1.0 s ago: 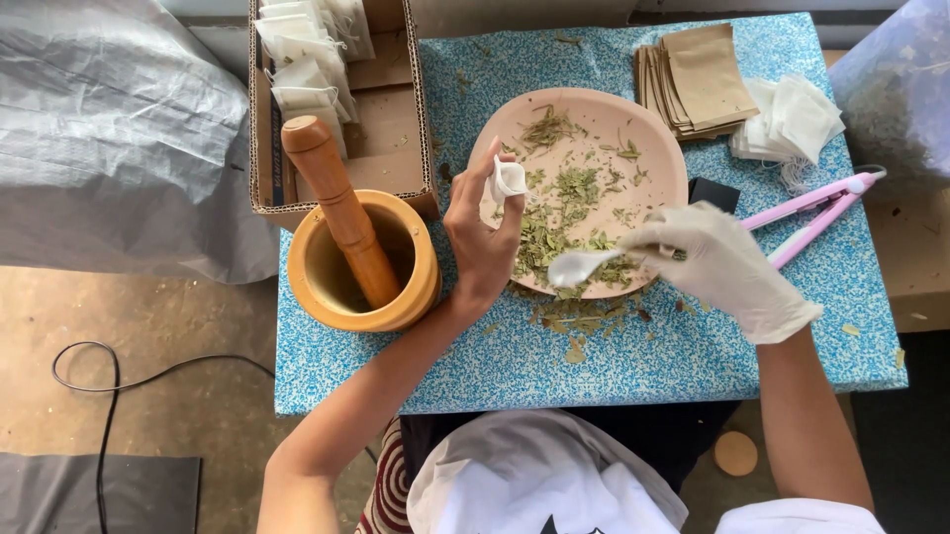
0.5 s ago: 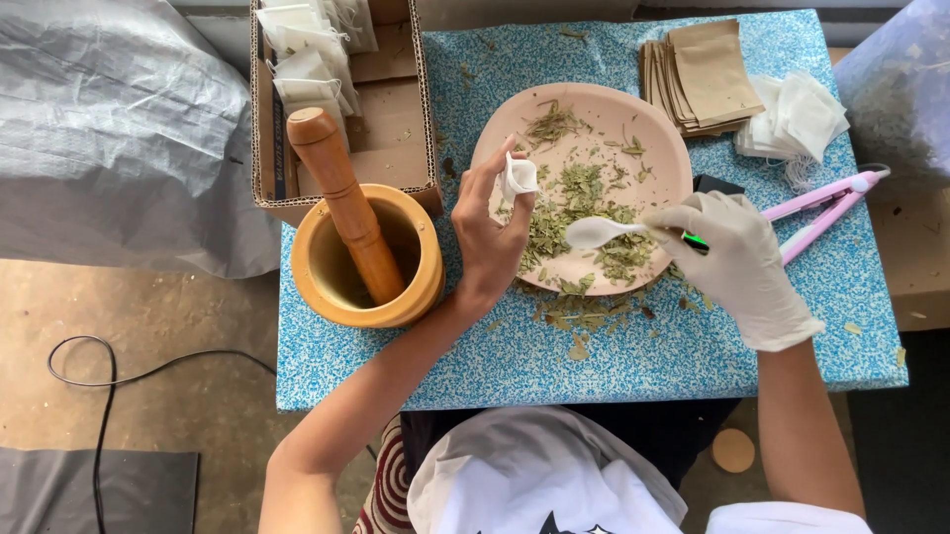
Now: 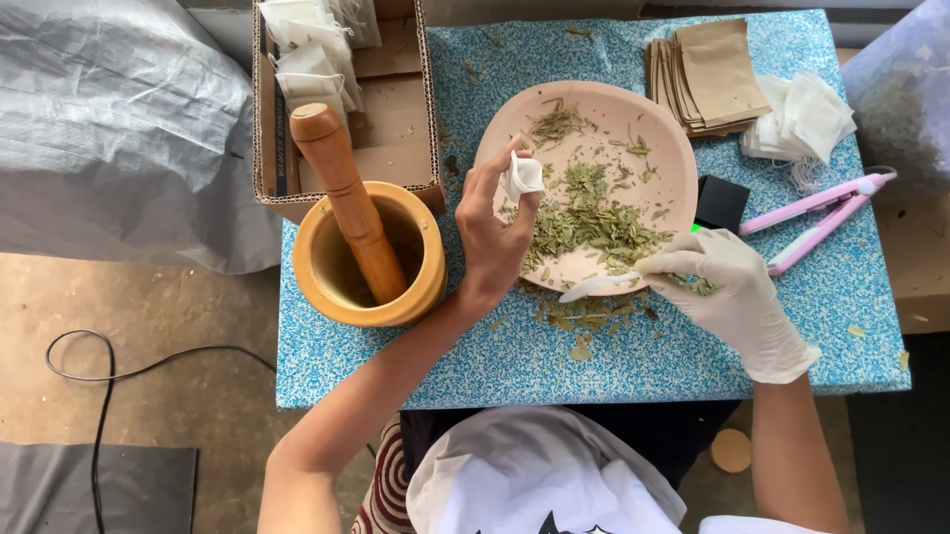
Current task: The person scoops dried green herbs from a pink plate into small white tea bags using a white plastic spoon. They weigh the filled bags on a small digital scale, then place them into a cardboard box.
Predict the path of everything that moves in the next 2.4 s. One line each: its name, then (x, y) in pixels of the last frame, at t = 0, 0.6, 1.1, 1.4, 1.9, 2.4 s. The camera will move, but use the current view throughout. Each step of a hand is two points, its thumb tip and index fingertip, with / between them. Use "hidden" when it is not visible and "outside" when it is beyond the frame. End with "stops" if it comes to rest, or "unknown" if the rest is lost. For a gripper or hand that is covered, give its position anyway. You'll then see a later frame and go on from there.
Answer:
white plastic spoon: (607, 282) (678, 203) (676, 160) (613, 196) (647, 131) (641, 137)
right hand: (647, 275)/(643, 259) (728, 207)/(717, 213) (710, 168)/(705, 164) (663, 191)/(652, 175) (702, 128)/(711, 110) (683, 136)/(683, 125)

